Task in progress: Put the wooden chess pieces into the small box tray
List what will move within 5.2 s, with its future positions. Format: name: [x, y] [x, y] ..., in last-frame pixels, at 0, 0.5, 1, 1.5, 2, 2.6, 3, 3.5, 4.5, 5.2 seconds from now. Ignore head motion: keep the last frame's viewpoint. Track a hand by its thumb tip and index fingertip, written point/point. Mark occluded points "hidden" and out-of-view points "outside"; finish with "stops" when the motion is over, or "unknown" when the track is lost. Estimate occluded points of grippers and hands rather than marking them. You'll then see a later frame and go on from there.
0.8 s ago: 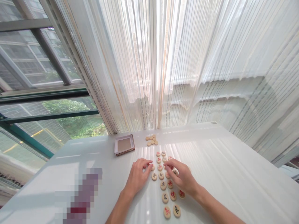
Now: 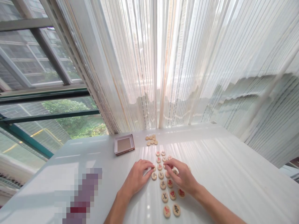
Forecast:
round wooden chess piece with red character: [156, 142] [156, 142] [156, 142] [156, 142] [166, 154] [158, 171] [159, 170] [159, 168] [161, 171] [160, 169]
left hand: [153, 170]/[156, 168] [153, 170]/[156, 168] [147, 168]/[151, 166] [145, 166]/[150, 167] [151, 168]/[156, 167] [158, 174]/[158, 174] [160, 173]/[161, 171] [157, 172]/[161, 165] [162, 175]/[163, 166] [159, 173]/[160, 164]
right hand: [167, 166]/[164, 167] [167, 165]/[164, 166] [162, 146]/[159, 145] [153, 141]/[154, 137] [167, 157]/[165, 154] [162, 172]/[158, 171] [162, 172]/[159, 171] [163, 174]/[160, 168] [163, 167]/[161, 170] [162, 171]/[160, 167]

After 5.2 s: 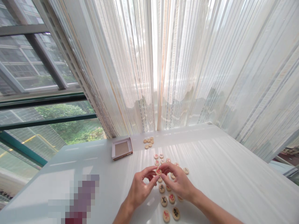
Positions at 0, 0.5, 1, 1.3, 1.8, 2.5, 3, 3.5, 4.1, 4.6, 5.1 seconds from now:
left hand: [158, 176]/[159, 167] [159, 177]/[159, 169] [160, 179]/[162, 170] [159, 177]/[159, 168] [158, 175]/[157, 174] [158, 177]/[159, 169] [161, 181]/[161, 172] [161, 181]/[162, 173] [159, 177]/[160, 169] [158, 176]/[159, 169] [158, 176]/[158, 171]
right hand: [161, 174]/[159, 171] [161, 173]/[159, 171] [162, 172]/[162, 175] [163, 177]/[160, 171] [161, 181]/[158, 179] [162, 176]/[159, 171] [161, 177]/[161, 176] [162, 174]/[160, 176] [163, 177]/[159, 172] [163, 177]/[159, 171] [162, 178]/[159, 174]

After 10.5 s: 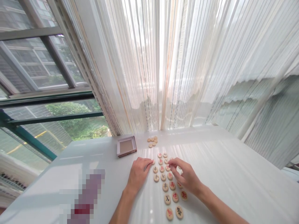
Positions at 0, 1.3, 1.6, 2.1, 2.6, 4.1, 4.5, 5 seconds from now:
round wooden chess piece with black character: [156, 138] [156, 138] [156, 138] [156, 138] hidden hidden [162, 142] [161, 163]
round wooden chess piece, blank face: [149, 140] [149, 140] [149, 140] [149, 140] [148, 140] [143, 149] stops
round wooden chess piece, blank face: [154, 144] [154, 144] [154, 144] [154, 144] [154, 144] [153, 151] stops
round wooden chess piece, blank face: [150, 146] [150, 146] [150, 146] [150, 146] [150, 146] [149, 152] stops
left hand: [152, 164]/[154, 162] [151, 164]/[156, 161] [151, 164]/[156, 161] [150, 164]/[154, 160] [150, 163]/[154, 161] [147, 160]/[150, 159] [147, 160]/[150, 158] [158, 170]/[160, 167]
right hand: [172, 166]/[168, 165] [172, 167]/[168, 168] [171, 163]/[167, 161] [158, 144]/[157, 139] [153, 141]/[152, 137] unknown

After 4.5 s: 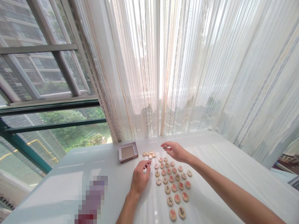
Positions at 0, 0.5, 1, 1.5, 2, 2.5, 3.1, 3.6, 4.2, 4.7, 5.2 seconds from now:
round wooden chess piece with black character: [163, 146] [164, 165] [165, 170] [167, 172] [166, 170] [159, 166] [151, 160] [151, 161] [167, 171] stops
left hand: [149, 164]/[152, 162] [161, 173]/[162, 170] [163, 177]/[165, 170] [166, 178]/[166, 170] [165, 176]/[165, 167] [159, 171]/[157, 165] [151, 164]/[148, 159] [151, 164]/[148, 160] [166, 177]/[165, 170] stops
right hand: [164, 148]/[160, 148] [167, 168]/[164, 166] [168, 171]/[164, 172] [168, 172]/[165, 172] [169, 173]/[165, 170] [178, 161]/[174, 159] [185, 155]/[181, 154] [195, 150]/[191, 148] [173, 173]/[169, 166] [169, 179]/[166, 171] [171, 177]/[167, 171]

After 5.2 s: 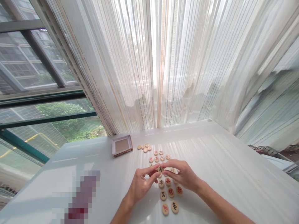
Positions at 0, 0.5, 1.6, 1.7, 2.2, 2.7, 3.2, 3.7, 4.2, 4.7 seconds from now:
round wooden chess piece with black character: [160, 169] [159, 168] [160, 168] [160, 169] [159, 170] [158, 170] [159, 172] [157, 173] [153, 183] [153, 189]
left hand: [160, 173]/[160, 163] [159, 172]/[159, 165] [160, 173]/[159, 166] [161, 174]/[161, 167] [159, 171]/[160, 170] [159, 170]/[159, 168] [158, 170]/[159, 171] [159, 173]/[158, 171] [154, 184]/[155, 182] [154, 187]/[152, 185]
right hand: [164, 173]/[160, 167] [166, 168]/[161, 166] [166, 169]/[163, 163] [164, 173]/[161, 168] [161, 177]/[158, 173] [162, 175]/[159, 171] [162, 176]/[158, 171] [161, 176]/[156, 172] [165, 171]/[160, 167] [165, 171]/[160, 167]

